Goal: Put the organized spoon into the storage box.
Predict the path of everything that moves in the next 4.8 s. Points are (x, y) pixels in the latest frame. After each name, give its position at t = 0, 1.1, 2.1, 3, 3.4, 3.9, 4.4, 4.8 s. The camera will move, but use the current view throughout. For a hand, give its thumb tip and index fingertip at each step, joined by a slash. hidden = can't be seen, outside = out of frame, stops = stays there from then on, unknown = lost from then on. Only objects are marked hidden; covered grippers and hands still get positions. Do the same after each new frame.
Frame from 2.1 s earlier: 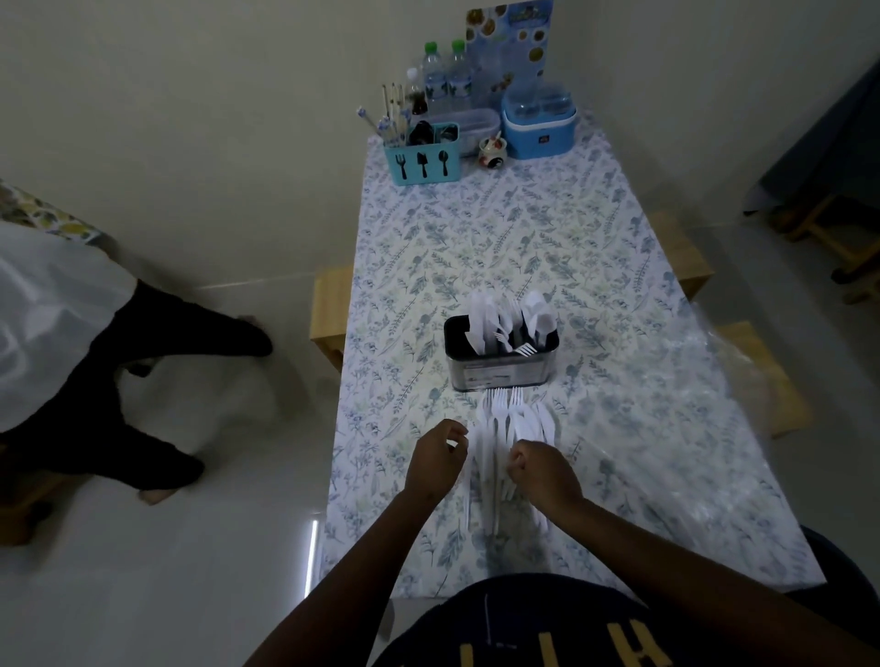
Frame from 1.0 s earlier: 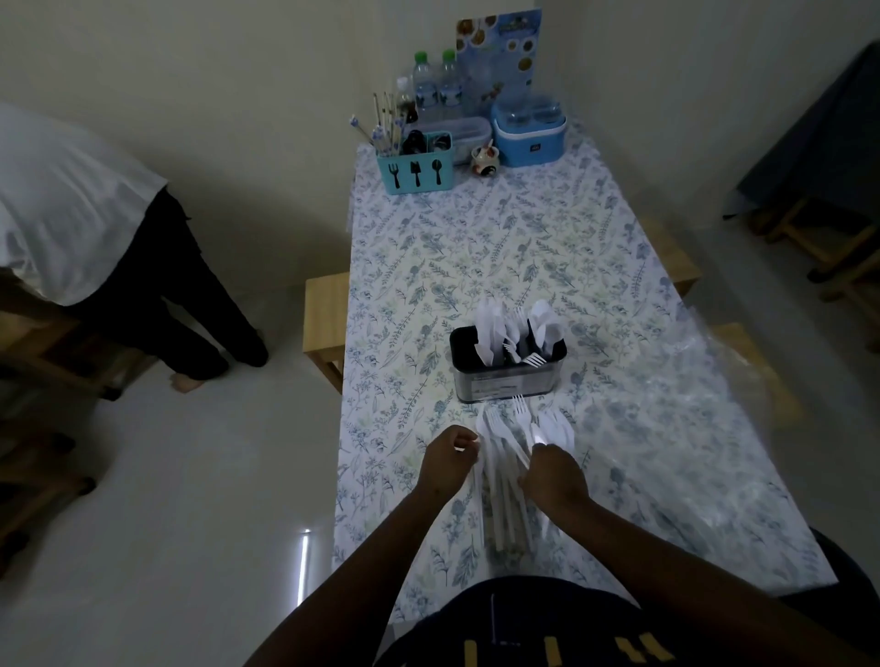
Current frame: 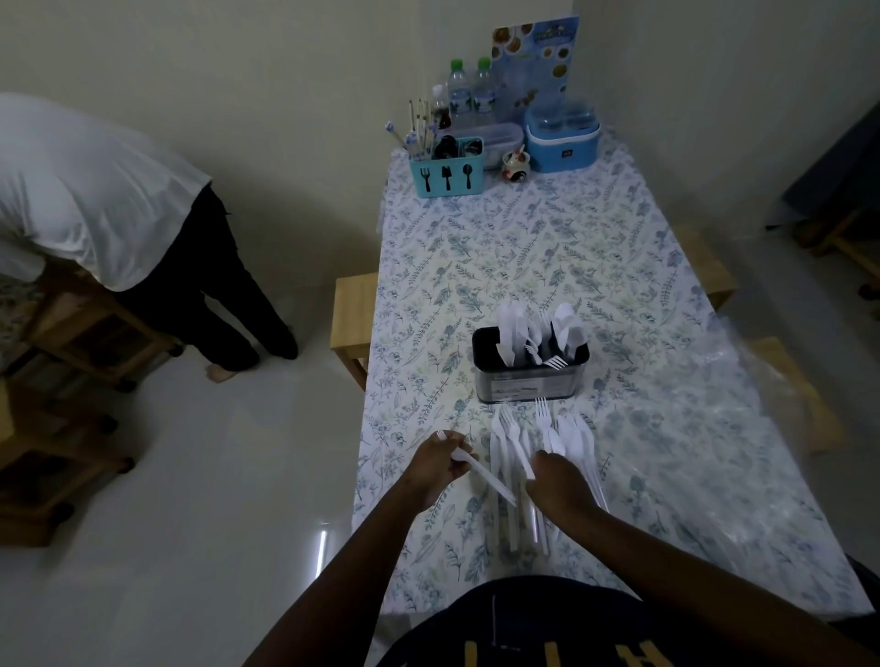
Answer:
left hand: (456, 441)/(464, 444) (439, 439)/(446, 441) (444, 433)/(465, 447) (475, 435)/(486, 448) (466, 434)/(477, 446) (459, 442)/(465, 444) (445, 447)/(450, 445) (453, 439)/(463, 446)
right hand: (533, 480)/(538, 477) (501, 474)/(519, 482) (525, 472)/(536, 480) (526, 473)/(533, 477) (502, 489)/(508, 481) (547, 462)/(553, 469) (550, 475)/(551, 460) (553, 473)/(560, 471)

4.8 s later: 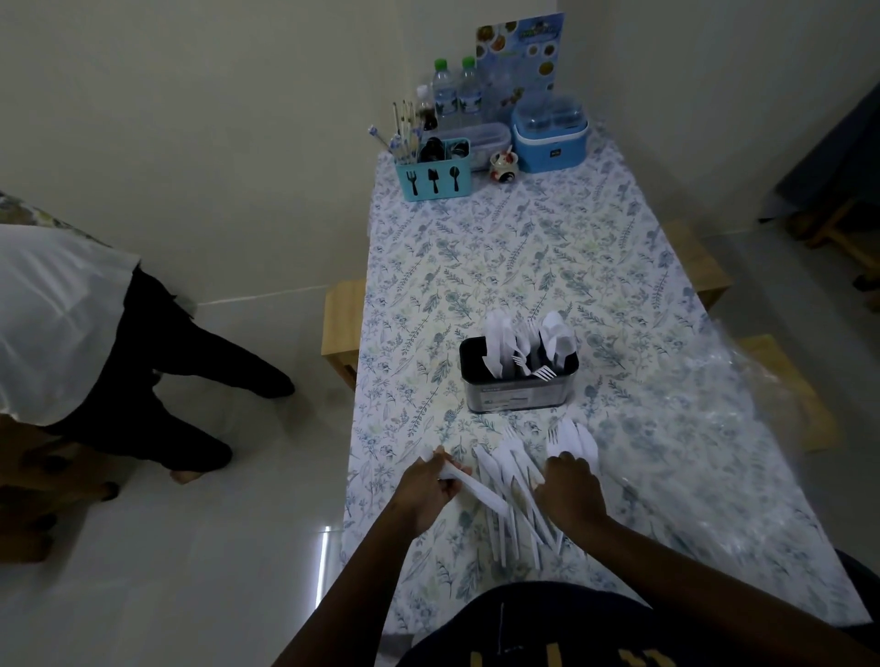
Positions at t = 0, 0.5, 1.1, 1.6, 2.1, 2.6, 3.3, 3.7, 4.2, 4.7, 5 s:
bunch of white plastic forks: (469, 484) (480, 483) (472, 492) (473, 491) (469, 490) (477, 488) (478, 492) (491, 481) (496, 488) (498, 488) (496, 479)
left hand: (442, 453)/(452, 460) (451, 441)/(471, 454) (447, 463)/(453, 472) (447, 459)/(455, 471) (444, 460)/(453, 470) (453, 457)/(462, 471) (453, 458)/(462, 475) (460, 445)/(477, 468) (457, 445)/(489, 467) (473, 453)/(487, 463) (469, 446)/(485, 462)
right hand: (545, 485)/(552, 483) (517, 504)/(519, 501) (584, 486)/(569, 480) (556, 490)/(566, 477) (556, 502)/(553, 495) (562, 486)/(565, 468) (543, 491)/(534, 483) (522, 491)/(508, 478) (521, 495)/(506, 472) (515, 493)/(504, 477) (506, 498)/(511, 488)

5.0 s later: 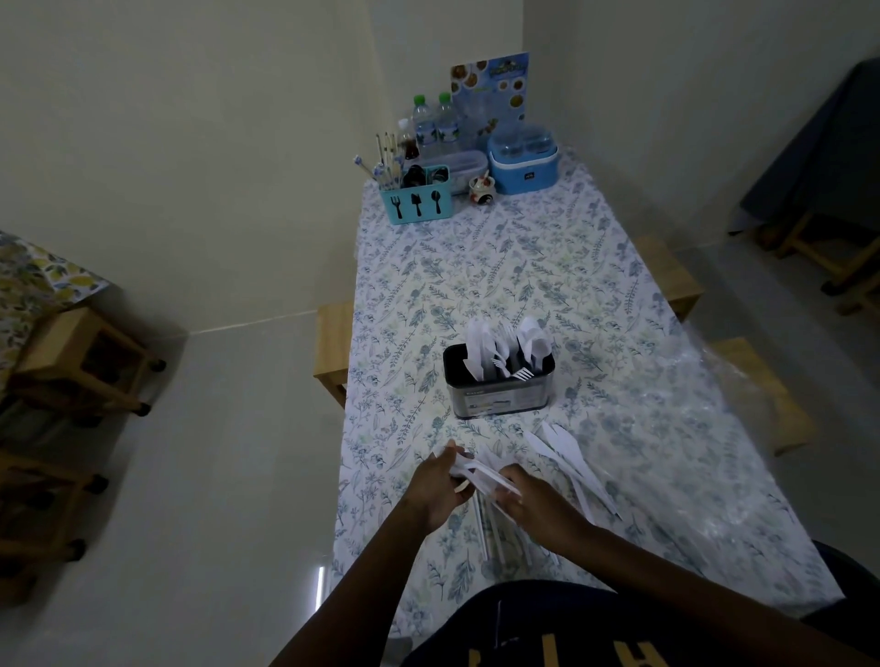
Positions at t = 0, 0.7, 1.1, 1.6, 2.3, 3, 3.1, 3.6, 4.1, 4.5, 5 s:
bunch of white plastic forks: (481, 477) (480, 476) (485, 476) (477, 486) (493, 499) (493, 500) (491, 497) (498, 471) (487, 356) (497, 333) (507, 352)
left hand: (454, 447)/(471, 462) (463, 431)/(480, 461) (471, 449)/(476, 468) (450, 460)/(456, 466) (469, 453)/(483, 477) (478, 450)/(476, 480) (477, 454)/(480, 473) (480, 437)/(485, 461) (468, 327)/(472, 337) (496, 294)/(484, 293) (514, 326)/(501, 325)
right hand: (490, 494)/(496, 484) (481, 493)/(490, 494) (486, 501)/(499, 493) (591, 504)/(592, 497) (522, 506)/(517, 497) (511, 508)/(506, 498) (506, 504)/(506, 496) (506, 492)/(511, 491) (505, 436)/(512, 428) (509, 445)/(513, 441) (518, 410)/(519, 399)

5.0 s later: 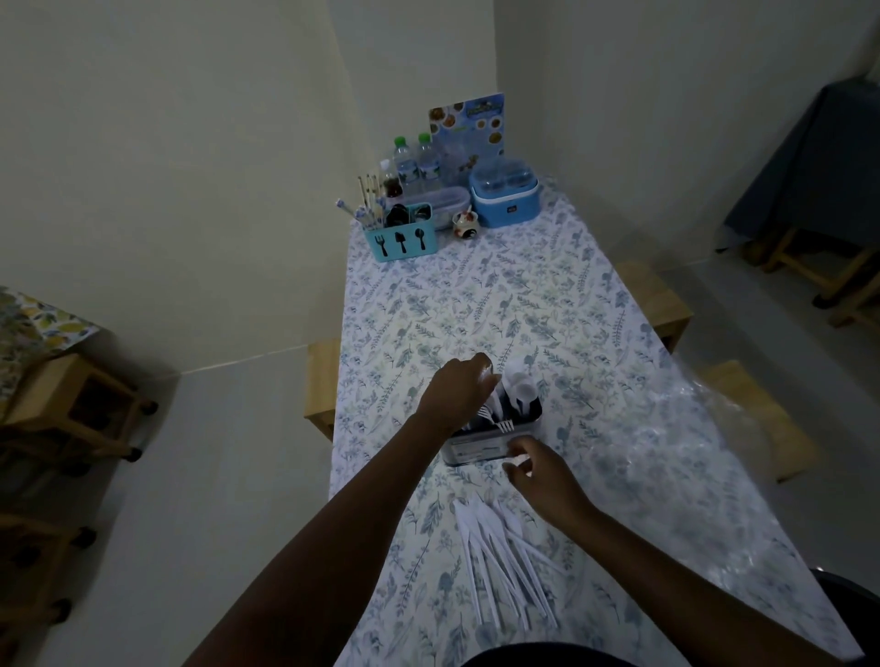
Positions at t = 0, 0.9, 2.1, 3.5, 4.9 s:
left hand: (496, 374)/(484, 372) (496, 409)/(490, 389) (516, 552)/(518, 533) (515, 534)/(509, 530) (475, 504)/(481, 512)
right hand: (505, 462)/(506, 449) (517, 455)/(514, 441) (585, 548)/(582, 522) (592, 542)/(578, 527) (561, 562)/(529, 519)

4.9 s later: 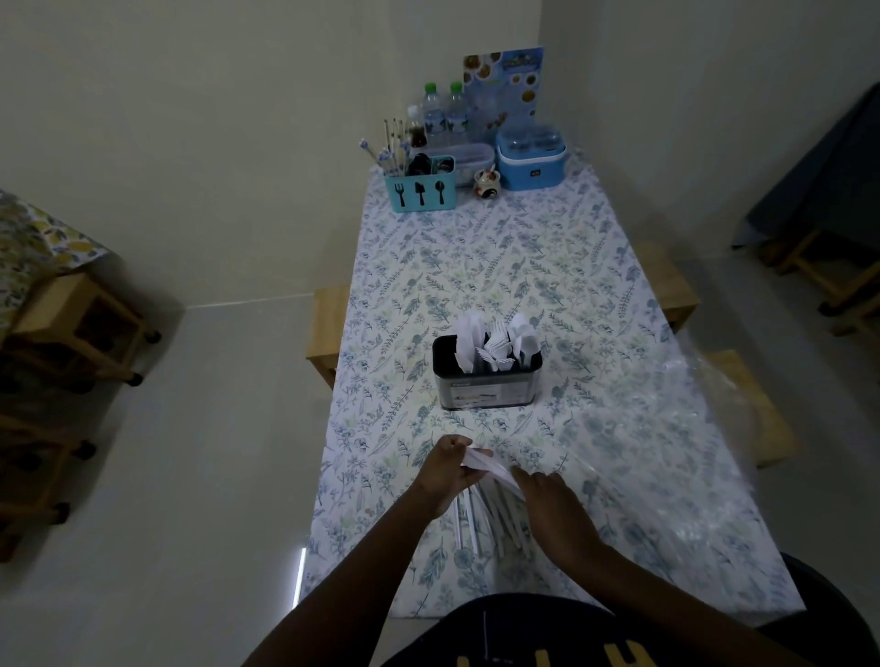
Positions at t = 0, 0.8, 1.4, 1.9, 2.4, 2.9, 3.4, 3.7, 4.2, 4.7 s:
bunch of white plastic knives: (495, 472) (462, 474) (441, 488) (456, 491) (463, 480) (462, 469) (464, 465) (460, 457) (457, 461) (457, 471)
left hand: (468, 441)/(472, 448) (425, 451)/(436, 449) (406, 461)/(415, 463) (417, 470)/(426, 471) (428, 455)/(444, 456) (420, 437)/(445, 444) (447, 441)/(446, 436) (437, 429)/(429, 425) (440, 432)/(450, 425) (433, 445)/(446, 443)
right hand: (542, 500)/(516, 461) (507, 484)/(527, 484) (500, 521)/(511, 500) (520, 522)/(515, 499) (501, 499)/(495, 491) (509, 510)/(498, 500) (501, 497)/(490, 472) (511, 471)/(503, 468) (497, 467)/(485, 470) (497, 470)/(481, 477)

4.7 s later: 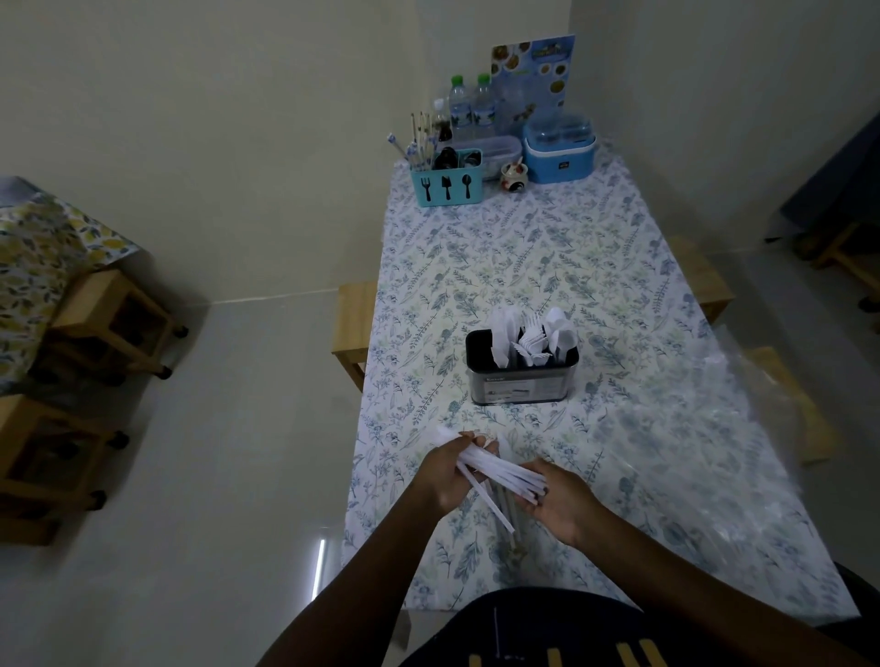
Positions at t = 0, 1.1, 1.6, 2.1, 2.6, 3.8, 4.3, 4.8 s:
bunch of white plastic knives: (492, 466) (425, 485) (434, 485) (464, 471) (475, 467) (491, 446) (500, 434) (511, 431)
left hand: (467, 440)/(481, 438) (404, 445)/(407, 448) (414, 434)/(420, 448) (423, 416)/(456, 431) (463, 422)/(465, 438) (467, 398)/(458, 404) (507, 402)/(509, 404) (528, 413)/(517, 411)
right hand: (533, 466)/(517, 472) (518, 508)/(516, 495) (508, 509)/(498, 499) (502, 508)/(495, 495) (507, 499)/(508, 496) (539, 438)/(518, 457) (525, 446)/(513, 447) (536, 434)/(526, 441)

